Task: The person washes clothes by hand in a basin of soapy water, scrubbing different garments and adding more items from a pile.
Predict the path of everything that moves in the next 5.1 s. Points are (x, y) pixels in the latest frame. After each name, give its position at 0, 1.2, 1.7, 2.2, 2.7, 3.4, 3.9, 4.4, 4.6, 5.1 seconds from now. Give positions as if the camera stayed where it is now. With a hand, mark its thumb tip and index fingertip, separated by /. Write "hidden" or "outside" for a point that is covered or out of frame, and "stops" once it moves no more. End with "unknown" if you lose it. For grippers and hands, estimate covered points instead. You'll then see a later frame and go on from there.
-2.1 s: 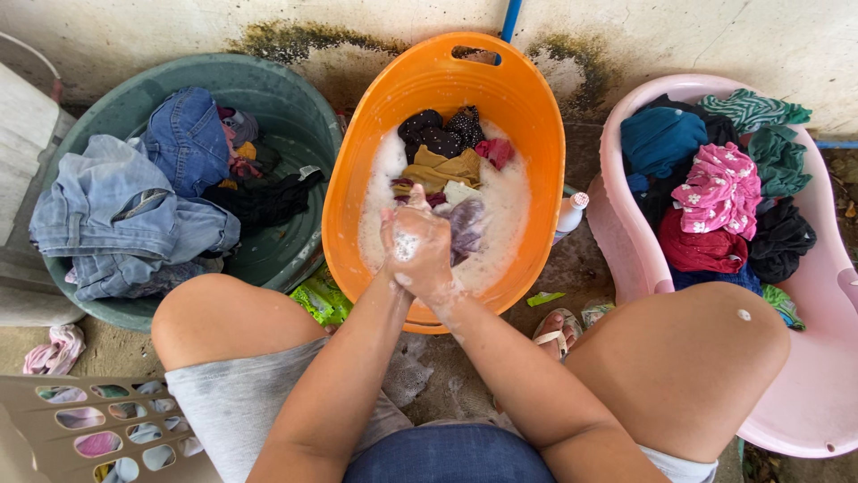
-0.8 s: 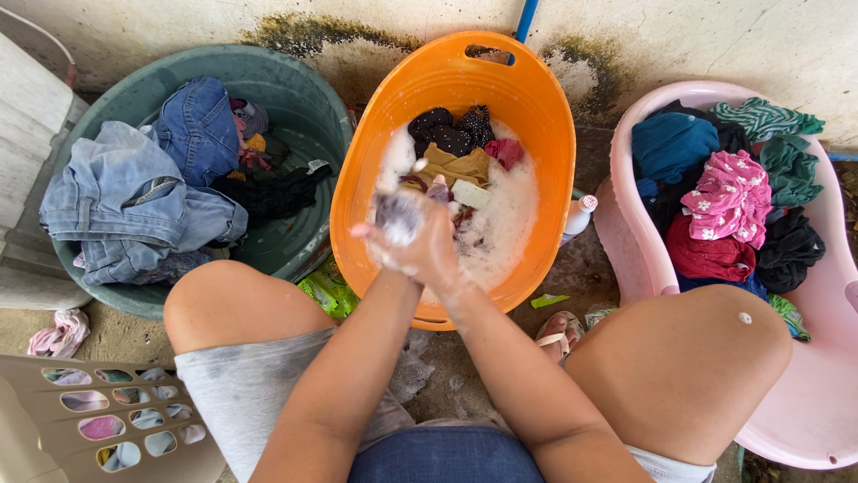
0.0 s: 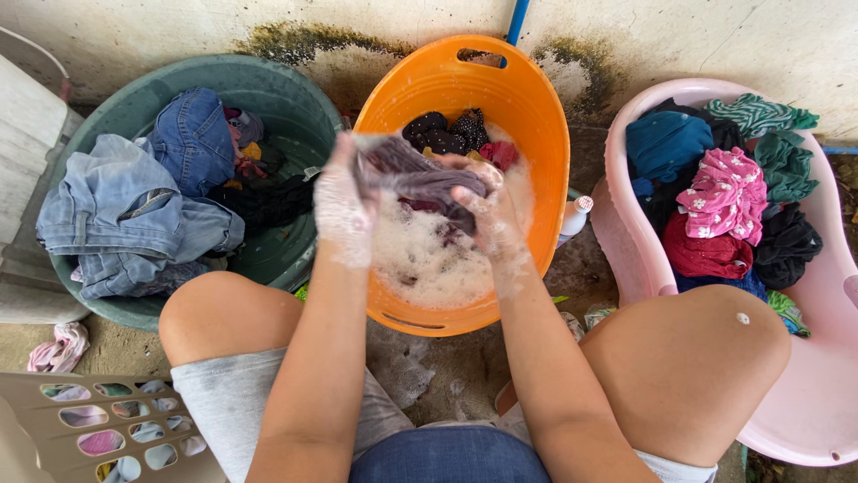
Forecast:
small gray-purple garment: (420, 178) (449, 228) (425, 232) (464, 226) (428, 226) (454, 199) (421, 213) (437, 248) (399, 234) (426, 224)
left hand: (346, 133)/(373, 148) (405, 153)/(407, 169) (428, 201)/(438, 211) (458, 174)/(454, 155) (418, 191)/(442, 190) (445, 169)/(451, 158) (386, 186)/(420, 195) (463, 214)/(468, 206) (415, 162)/(417, 165) (373, 151)/(384, 171)
right hand: (447, 193)/(457, 175) (484, 184)/(475, 179) (404, 222)/(406, 213) (444, 211)/(443, 181) (405, 200)/(405, 202) (445, 179)/(446, 162) (373, 218)/(394, 224) (454, 171)/(441, 180) (446, 190)/(445, 193) (452, 193)/(455, 192)

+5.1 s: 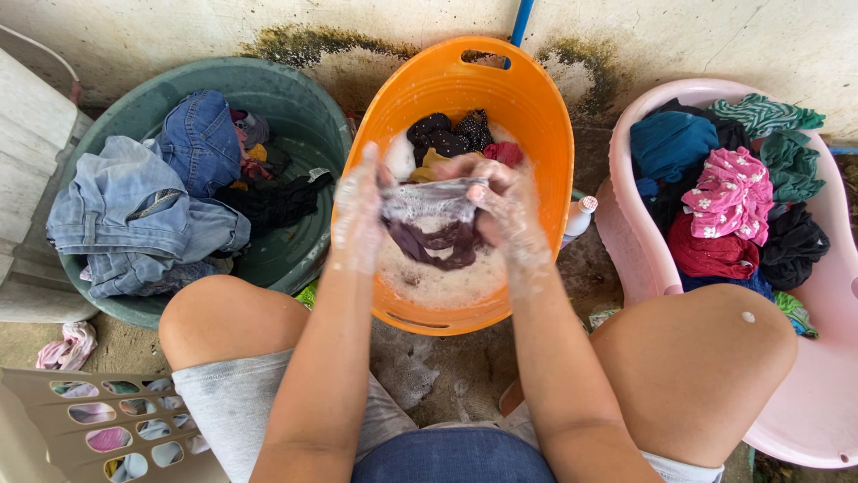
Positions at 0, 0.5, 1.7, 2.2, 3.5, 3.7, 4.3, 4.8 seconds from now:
small gray-purple garment: (433, 221) (442, 213) (407, 221) (395, 277) (459, 216) (465, 239) (472, 218) (425, 209)
left hand: (379, 149)/(391, 168) (424, 196)/(440, 199) (396, 195)/(409, 193) (386, 195)/(363, 179) (450, 176)/(458, 189) (489, 192)/(495, 177) (474, 197)/(473, 177) (396, 183)/(412, 176)
right hand: (460, 191)/(463, 190) (388, 224)/(400, 219) (404, 176)/(406, 190) (400, 279)/(414, 278) (478, 194)/(486, 179) (498, 180)/(478, 172) (493, 163)/(491, 161) (409, 201)/(410, 197)

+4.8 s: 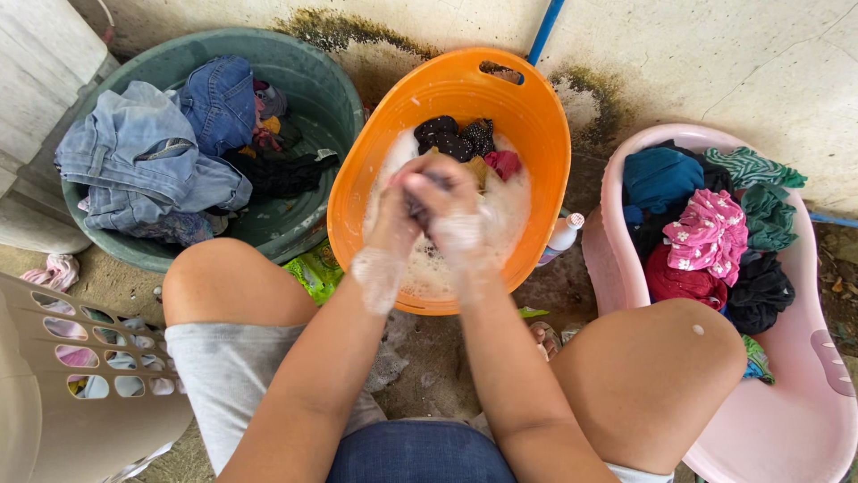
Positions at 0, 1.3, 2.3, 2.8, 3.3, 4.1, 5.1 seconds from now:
small gray-purple garment: (424, 199) (435, 172) (449, 226) (418, 211) (456, 227) (436, 219) hidden
left hand: (401, 172)/(416, 169) (408, 151)/(439, 131) (460, 194)/(462, 193) (408, 181)/(433, 191) (476, 206)/(466, 212) (445, 196)/(457, 199) (451, 198)/(459, 205)
right hand: (412, 186)/(413, 183) (436, 210)/(450, 163) (447, 192)/(437, 177) (389, 199)/(401, 212) (451, 183)/(446, 178) (424, 193)/(430, 195) (452, 184)/(447, 185)

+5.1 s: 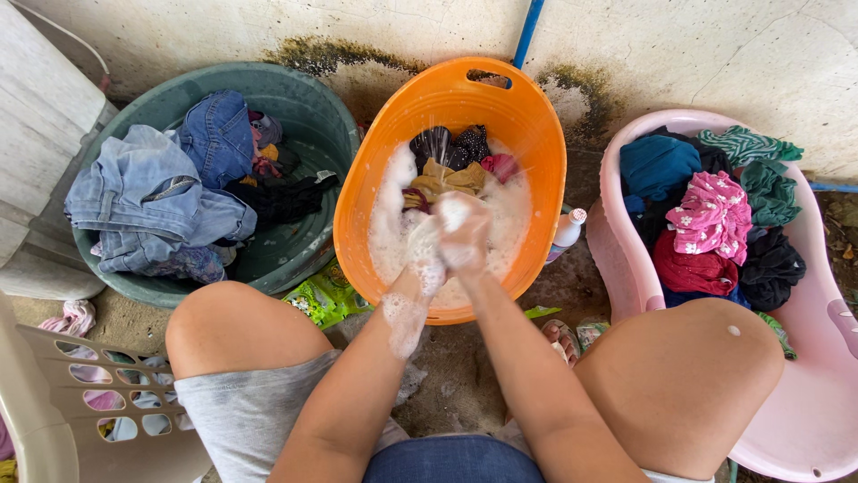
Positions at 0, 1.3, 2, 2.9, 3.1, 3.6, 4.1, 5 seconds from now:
small gray-purple garment: hidden (418, 235) (433, 227) (731, 238) stops
maroon underwear: hidden hidden hidden (456, 248) (456, 248) (428, 262) (411, 259) (479, 186)
pale soap bar: (465, 202) (465, 202) (465, 202) hidden hidden hidden hidden (617, 148)
left hand: (449, 207)/(458, 213) (412, 179)/(439, 187) (418, 209)/(440, 214) (353, 213)/(363, 210) (359, 216)/(367, 213) (360, 217)/(369, 215) (370, 202)/(368, 194) (374, 140)/(389, 150)
right hand: (449, 194)/(444, 195) (380, 228)/(400, 236) (430, 210)/(429, 228) (463, 218)/(458, 193) (456, 188)/(456, 169) (423, 286)/(421, 271) (384, 241)/(382, 234) (583, 152)/(581, 142)

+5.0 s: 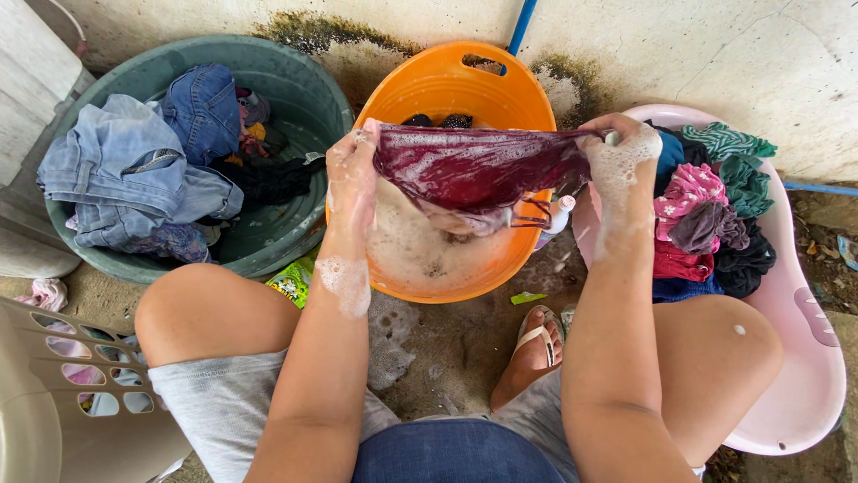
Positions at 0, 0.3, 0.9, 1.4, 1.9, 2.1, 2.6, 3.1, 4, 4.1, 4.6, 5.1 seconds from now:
maroon underwear: (476, 172) (456, 186) (401, 212) (397, 201) (381, 159) (371, 152) (422, 183) (487, 181) (336, 164) (349, 187) (330, 192) (356, 207)
pale soap bar: (611, 138) (592, 162) (469, 188) (467, 213) (467, 194) (454, 195) (530, 197) (574, 168) hidden hidden hidden hidden
left hand: (375, 120)/(389, 132) (385, 154)/(392, 133) (396, 145)/(401, 138) (357, 129)/(349, 124) (341, 135)/(379, 123) (305, 138)/(360, 113) (342, 130)/(383, 131) (451, 221)/(467, 217) (319, 154)/(345, 138) (350, 170)/(366, 167) (337, 183)/(332, 178) (411, 202)/(411, 203)
right hand: (579, 141)/(577, 131) (564, 174)/(560, 160) (445, 202)/(437, 178) (445, 223)/(443, 221) (447, 195)/(447, 180) (430, 208)/(434, 158) (525, 140)/(531, 122) (608, 106)/(621, 99) (396, 266)/(392, 272) (391, 281)/(389, 287) (444, 234)/(447, 231) (399, 173)/(405, 153)

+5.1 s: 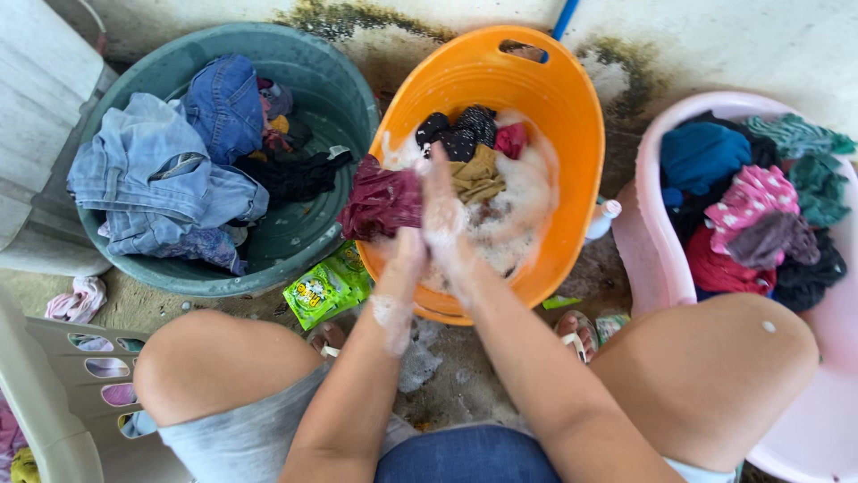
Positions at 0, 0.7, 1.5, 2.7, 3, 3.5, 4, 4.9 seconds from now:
maroon underwear: (383, 200) (476, 227) (488, 230) (514, 225) (470, 206) (470, 192) (425, 224) (469, 250)
left hand: (442, 195)/(442, 195) (498, 213)/(506, 221) (490, 211)/(505, 225) (474, 194)/(506, 197) (467, 188)/(496, 194) (426, 146)/(464, 148) (447, 173)/(477, 174) (494, 200)/(512, 200)
right hand: (431, 169)/(437, 146) (520, 204)/(501, 210) (530, 204)/(487, 210) (517, 193)/(504, 185) (482, 204)/(478, 190) (533, 195)/(536, 176) (455, 236)/(462, 209) (532, 199)/(489, 213)

